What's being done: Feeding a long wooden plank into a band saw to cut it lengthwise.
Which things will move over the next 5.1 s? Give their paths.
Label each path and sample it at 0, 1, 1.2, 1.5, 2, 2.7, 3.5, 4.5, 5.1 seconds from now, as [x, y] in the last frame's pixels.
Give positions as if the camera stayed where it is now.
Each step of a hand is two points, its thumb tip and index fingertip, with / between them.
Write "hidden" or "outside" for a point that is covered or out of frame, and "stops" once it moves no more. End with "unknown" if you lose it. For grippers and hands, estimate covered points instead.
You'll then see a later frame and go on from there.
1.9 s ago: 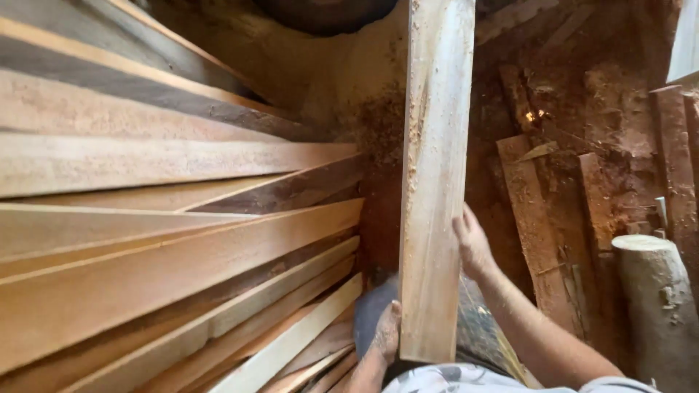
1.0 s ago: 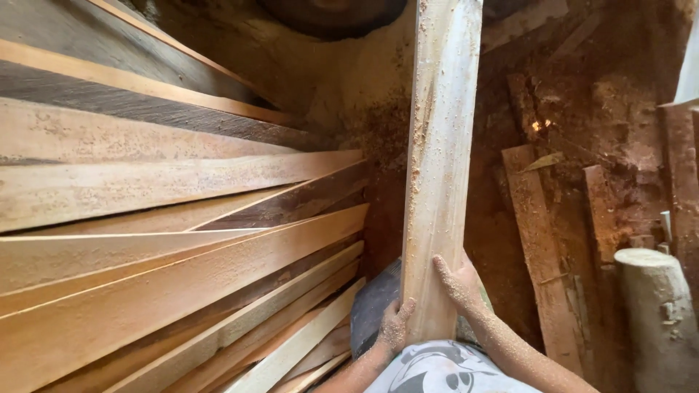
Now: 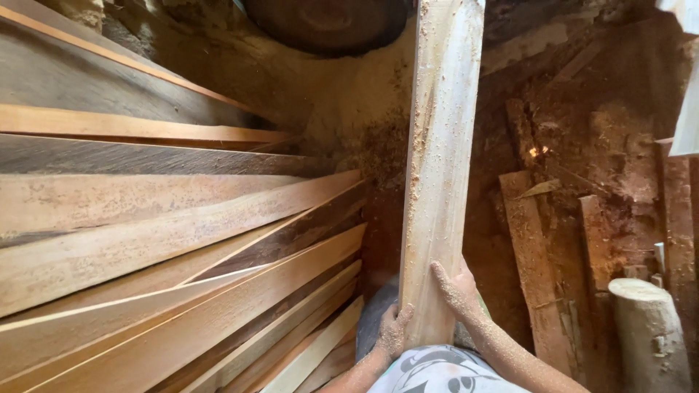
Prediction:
long thick pale wooden plank: [439, 166] [441, 105] [442, 94] [442, 76] [446, 31] [442, 68] [447, 27] outside outside
left hand: [410, 306]/[410, 306] [408, 254]/[409, 259] [408, 240]/[409, 248] [409, 221]/[410, 229] [410, 184]/[411, 195] [414, 181]/[412, 190] [423, 140]/[418, 155] [426, 70]/[420, 93] [432, 27]/[426, 57]
right hand: [433, 262]/[448, 249] [431, 196]/[445, 190] [432, 181]/[446, 177] [433, 157]/[446, 156] [437, 110]/[450, 112] [434, 159]/[451, 152] [438, 124]/[451, 123] [446, 34]/[459, 39] outside

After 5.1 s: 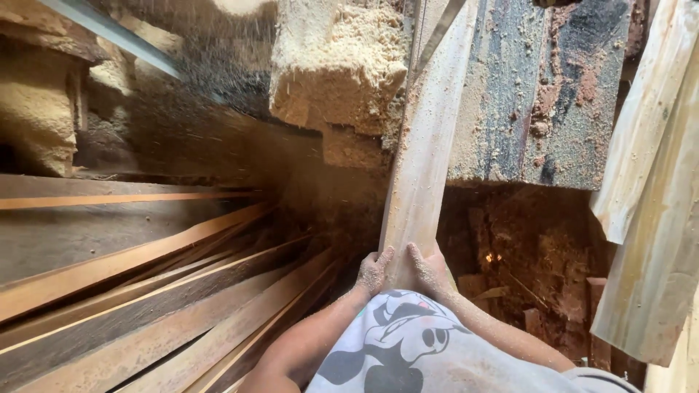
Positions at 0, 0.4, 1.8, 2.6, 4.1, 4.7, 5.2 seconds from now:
long thick pale wooden plank: [426, 136] [433, 123] [424, 153] [429, 119] [432, 82] [432, 60] [435, 8]
left hand: [395, 249]/[389, 257] [402, 226]/[396, 239] [391, 243]/[387, 228] [402, 191]/[395, 175] [299, 132]/[302, 126] [384, 40]/[396, 42] [401, 40]/[411, 30]
right hand: [406, 241]/[422, 236] [416, 220]/[429, 215] [423, 230]/[423, 221] [432, 177]/[432, 168] [448, 108]/[446, 98] [445, 101]/[442, 88] [443, 77]/[440, 64]

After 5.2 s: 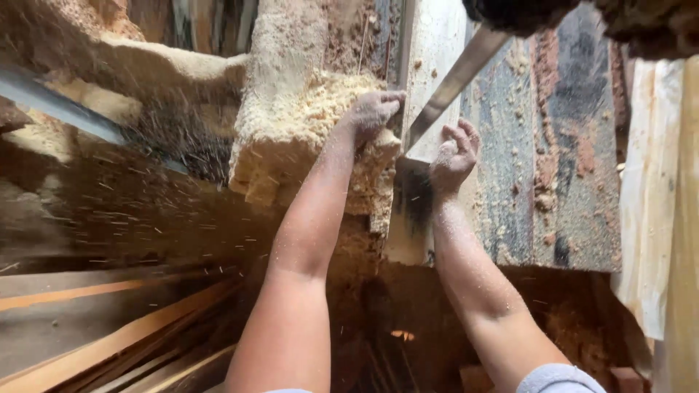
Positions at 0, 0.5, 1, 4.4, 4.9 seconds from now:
long thick pale wooden plank: [435, 71] [449, 24] outside [629, 338] [629, 338]
thin yellowish wooden slat: hidden hidden hidden [512, 64] outside
left hand: [395, 105]/[405, 95] [406, 72]/[415, 70] [314, 73]/[341, 46] unknown
right hand: [448, 146]/[443, 131] [452, 110]/[452, 98] [471, 71]/[474, 67] [477, 160]/[498, 142] outside

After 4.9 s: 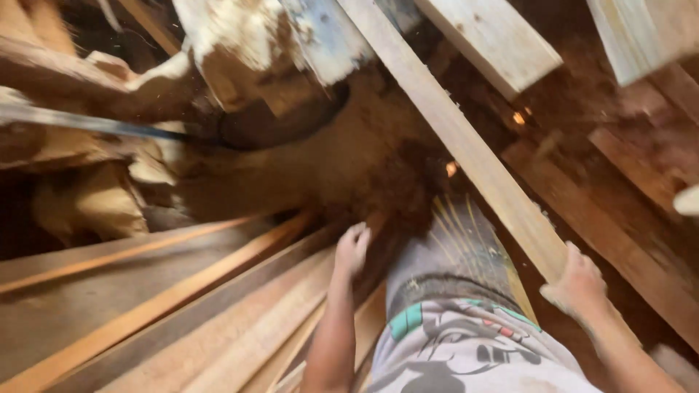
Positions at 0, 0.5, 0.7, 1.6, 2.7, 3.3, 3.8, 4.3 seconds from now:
thin yellowish wooden slat: [475, 158] [532, 306] [582, 334] outside outside outside outside outside
left hand: [366, 234]/[364, 228] [457, 200]/[483, 198] [520, 224]/[538, 228] [644, 354]/[634, 344] outside outside outside [564, 216]/[536, 226]
right hand: [545, 290]/[570, 243] outside outside outside outside outside outside outside

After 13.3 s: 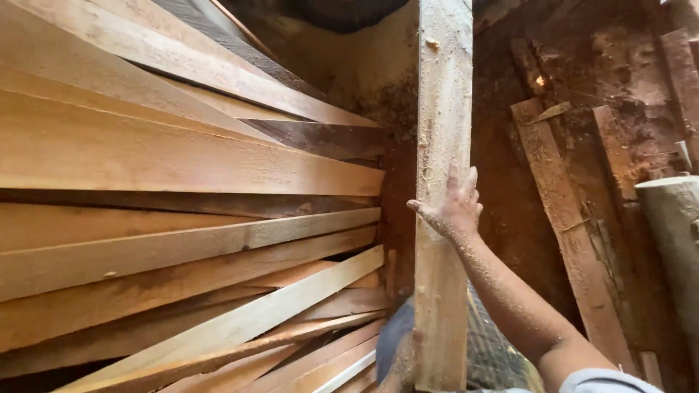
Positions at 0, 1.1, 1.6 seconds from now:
long thick pale wooden plank: [443, 180] [444, 123] [442, 87]
left hand: [426, 372]/[427, 375] [429, 274]/[429, 282] [430, 234]/[429, 242]
right hand: [408, 204]/[454, 157] [413, 145]/[450, 101] [413, 103]/[449, 61]

